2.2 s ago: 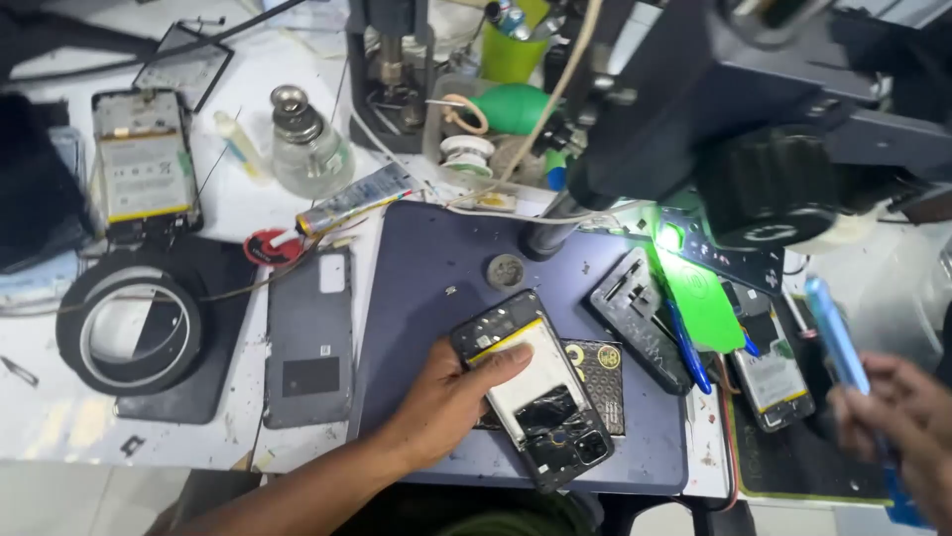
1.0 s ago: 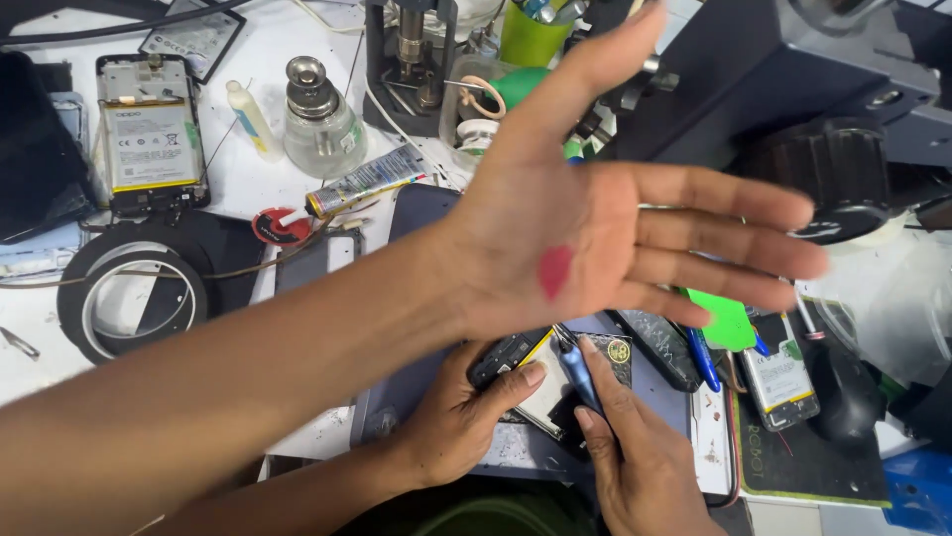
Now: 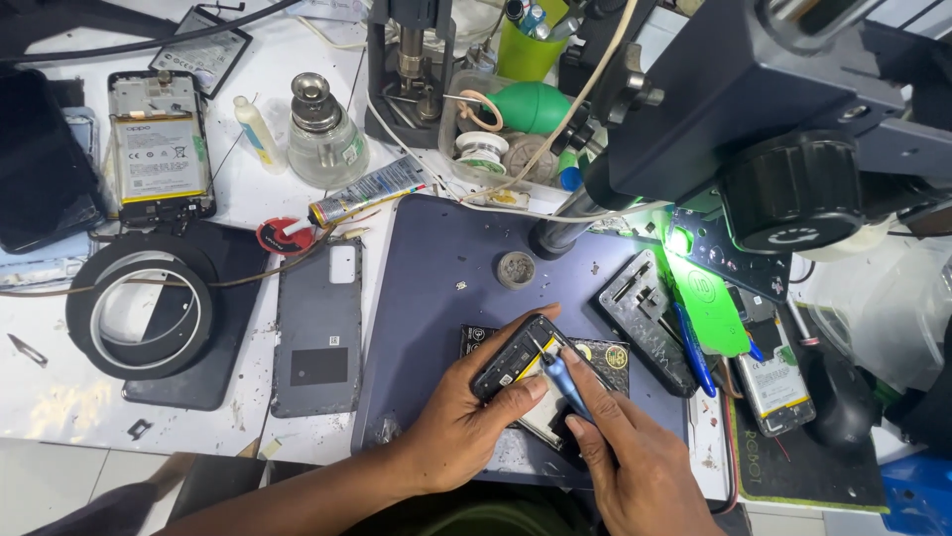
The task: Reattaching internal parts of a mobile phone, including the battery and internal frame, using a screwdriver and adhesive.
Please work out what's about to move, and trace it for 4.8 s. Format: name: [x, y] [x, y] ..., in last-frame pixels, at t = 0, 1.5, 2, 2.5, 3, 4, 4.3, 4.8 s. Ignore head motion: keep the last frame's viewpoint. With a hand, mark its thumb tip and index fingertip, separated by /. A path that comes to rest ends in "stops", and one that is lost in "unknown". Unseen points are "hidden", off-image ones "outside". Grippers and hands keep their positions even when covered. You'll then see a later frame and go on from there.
opened black smartphone: [540, 390] [499, 425] [496, 428] [497, 430] stops
blue-handled screwdriver: [570, 390] [590, 375] [598, 382] [595, 381] [601, 377] [591, 384] stops
left hand: [541, 377]/[559, 312] [529, 374]/[535, 339] [528, 378]/[537, 343] [529, 379]/[537, 345] [533, 380]/[541, 349] [532, 382]/[542, 351] stops
right hand: [574, 425]/[571, 354] [591, 388]/[579, 351] [591, 392]/[580, 363] [589, 392]/[576, 362] [595, 385]/[585, 355] [584, 395]/[573, 359] stops

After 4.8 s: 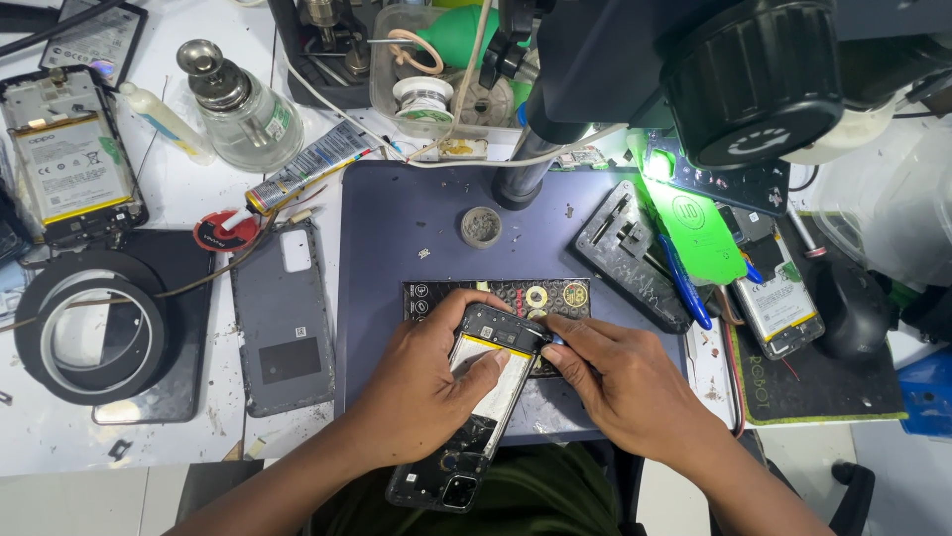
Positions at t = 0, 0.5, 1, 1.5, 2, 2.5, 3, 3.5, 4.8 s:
opened black smartphone: [470, 408] [473, 410] [474, 416] [464, 424] stops
blue-handled screwdriver: [556, 339] [555, 339] [548, 338] [527, 338] [528, 344] [526, 341] [523, 343] [526, 343] [619, 376]
flat black box with gold lettering: [512, 304] [512, 304] [512, 304] [512, 304] [512, 304] [512, 304] [512, 304] [512, 304] [556, 330]
left hand: [498, 353]/[506, 321] [500, 356]/[506, 321] [502, 364]/[511, 325] [497, 365]/[510, 326] [502, 367]/[510, 327] [499, 366]/[512, 327] [503, 365]/[510, 326] [505, 366]/[512, 328] [517, 362]/[525, 357]
right hand: [550, 355]/[541, 315] [547, 354]/[539, 316] [541, 355]/[538, 320] [518, 355]/[518, 309] [518, 359]/[522, 313] [517, 357]/[522, 315] [515, 358]/[521, 311] [514, 358]/[520, 311] [588, 378]/[580, 340]

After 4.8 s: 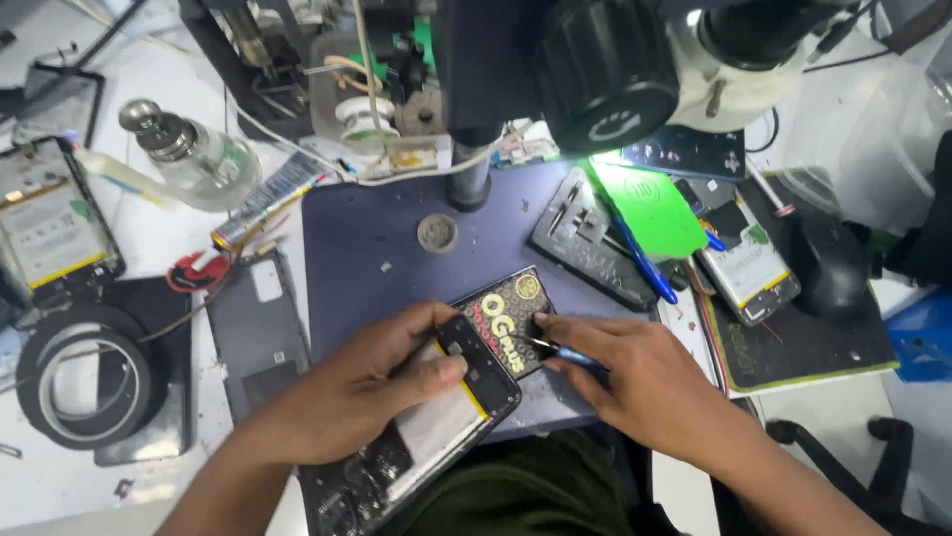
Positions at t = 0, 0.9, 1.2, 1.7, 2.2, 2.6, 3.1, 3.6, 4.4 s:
opened black smartphone: [419, 429] [459, 330] [414, 342] [414, 342] [414, 342] [414, 342] [451, 328] [459, 347] [495, 357]
blue-handled screwdriver: [580, 360] [605, 379] [484, 412] [487, 429] [470, 412] [448, 390] [595, 301] [573, 300] [562, 369]
left hand: [460, 361]/[476, 354] [531, 369]/[496, 258] [483, 311]/[519, 323] [482, 423]/[459, 452] unknown
right hand: [550, 366]/[538, 330] [571, 340]/[555, 276] [469, 392]/[534, 352] [494, 434]/[502, 413] [624, 456]/[639, 451] [554, 339]/[538, 291] [594, 349]/[581, 340] [532, 331]/[543, 296] [557, 385]/[537, 311]

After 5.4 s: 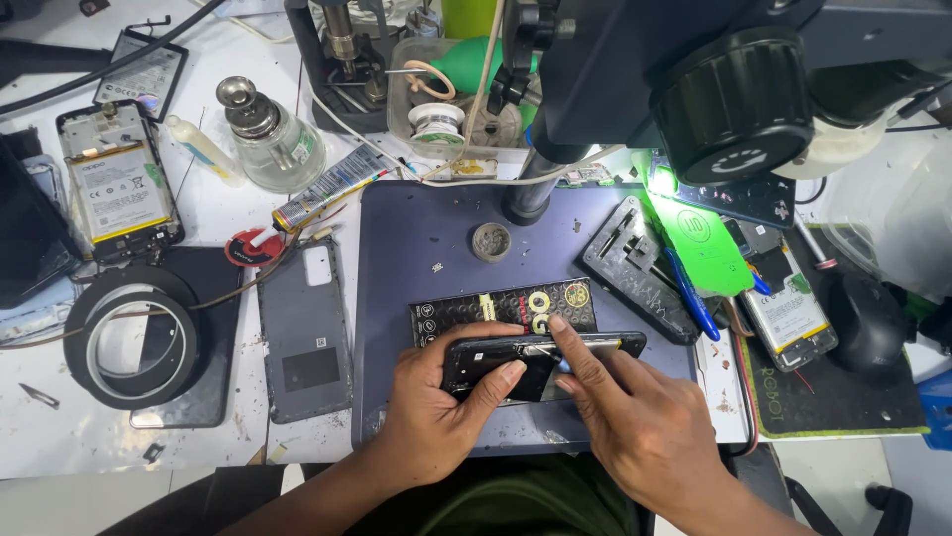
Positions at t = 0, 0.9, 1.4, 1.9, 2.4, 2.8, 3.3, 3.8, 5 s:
opened black smartphone: [538, 369] [539, 373] [541, 373] [529, 370] [516, 373] [501, 392] [444, 441] [441, 445] [510, 402]
blue-handled screwdriver: [567, 368] [556, 371] [543, 374] [524, 366] [615, 369] [610, 369] [572, 380] [594, 360] [656, 382]
left hand: [517, 366]/[515, 333] [521, 371]/[521, 337] [523, 374]/[520, 338] [514, 381]/[500, 334] [502, 369]/[482, 302] [502, 396]/[509, 331] [485, 435]/[511, 365] [480, 436]/[504, 368] [499, 414]/[494, 389]
right hand: [566, 380]/[560, 323] [554, 388]/[547, 328] [540, 388]/[538, 329] [522, 386]/[522, 323] [567, 380]/[577, 390] [593, 374]/[574, 324] [568, 394]/[542, 347] [562, 377]/[556, 320] [596, 389]/[593, 349]

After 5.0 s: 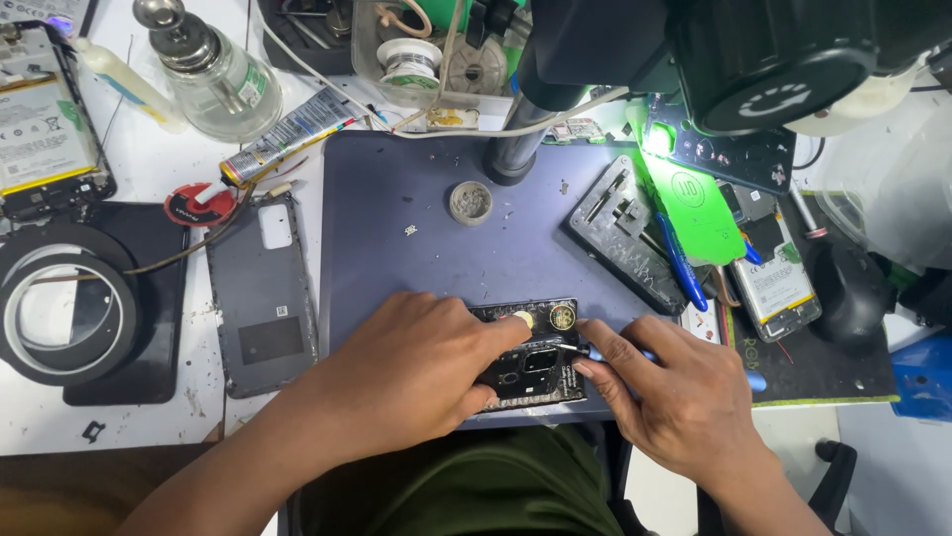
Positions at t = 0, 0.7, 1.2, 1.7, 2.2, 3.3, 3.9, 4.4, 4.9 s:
blue-handled screwdriver: [649, 359] [656, 355] [654, 348] [655, 349] [654, 349] [648, 349] [642, 352] [671, 362] [667, 330]
left hand: [482, 390]/[476, 365] [484, 390]/[494, 359] [480, 389]/[486, 361] [484, 390]/[497, 355] [479, 386]/[491, 359] [482, 390]/[499, 358] [484, 391]/[497, 360] [486, 390]/[493, 363] [495, 395]/[524, 303]
right hand: [585, 366]/[584, 324] [588, 365]/[590, 330] [583, 362]/[587, 328] [579, 367]/[583, 331] [578, 364]/[581, 322] [572, 371]/[571, 332] [571, 373]/[567, 329] [603, 371]/[593, 324] [643, 338]/[634, 303]

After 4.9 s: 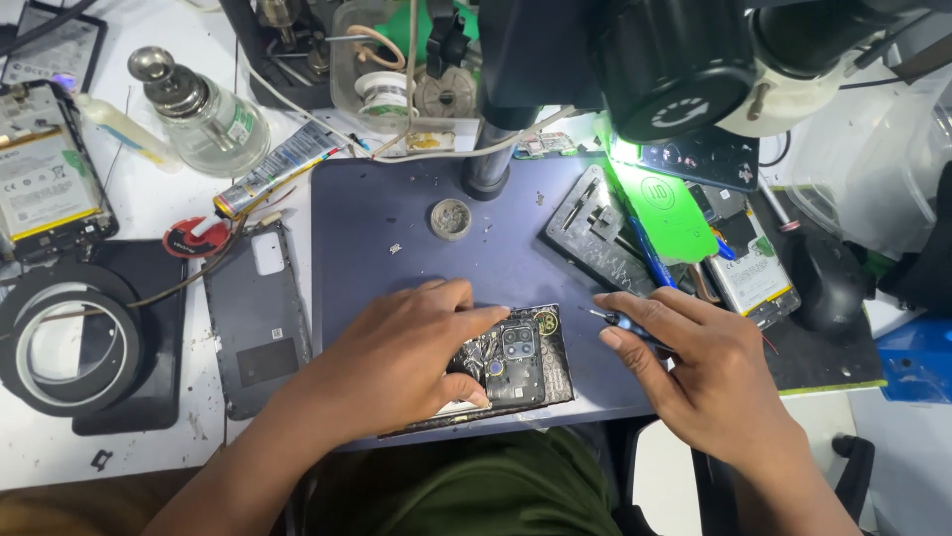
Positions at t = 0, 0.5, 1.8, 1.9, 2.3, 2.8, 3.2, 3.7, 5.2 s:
opened black smartphone: [469, 369] [445, 376] [445, 376] [445, 376] [491, 403] [509, 406] [492, 378] [461, 377] [457, 370]
blue-handled screwdriver: [632, 326] [549, 348] [248, 312] [252, 359] [305, 381] [326, 363] [316, 368] [280, 365] [624, 311]
left hand: [479, 401]/[503, 311] [535, 286]/[577, 278] [327, 295]/[355, 315] [411, 316]/[404, 352] [480, 364]/[434, 396] [509, 372]/[467, 387] [523, 360]/[456, 385] [487, 325]/[431, 351] [519, 434]/[492, 324]
right hand: [610, 335]/[601, 303] [514, 356]/[594, 198] [595, 254]/[602, 229] [552, 278]/[555, 229] [520, 357]/[509, 349] [529, 348]/[518, 376] [533, 350]/[535, 370] [552, 271]/[560, 241] [615, 332]/[586, 306]

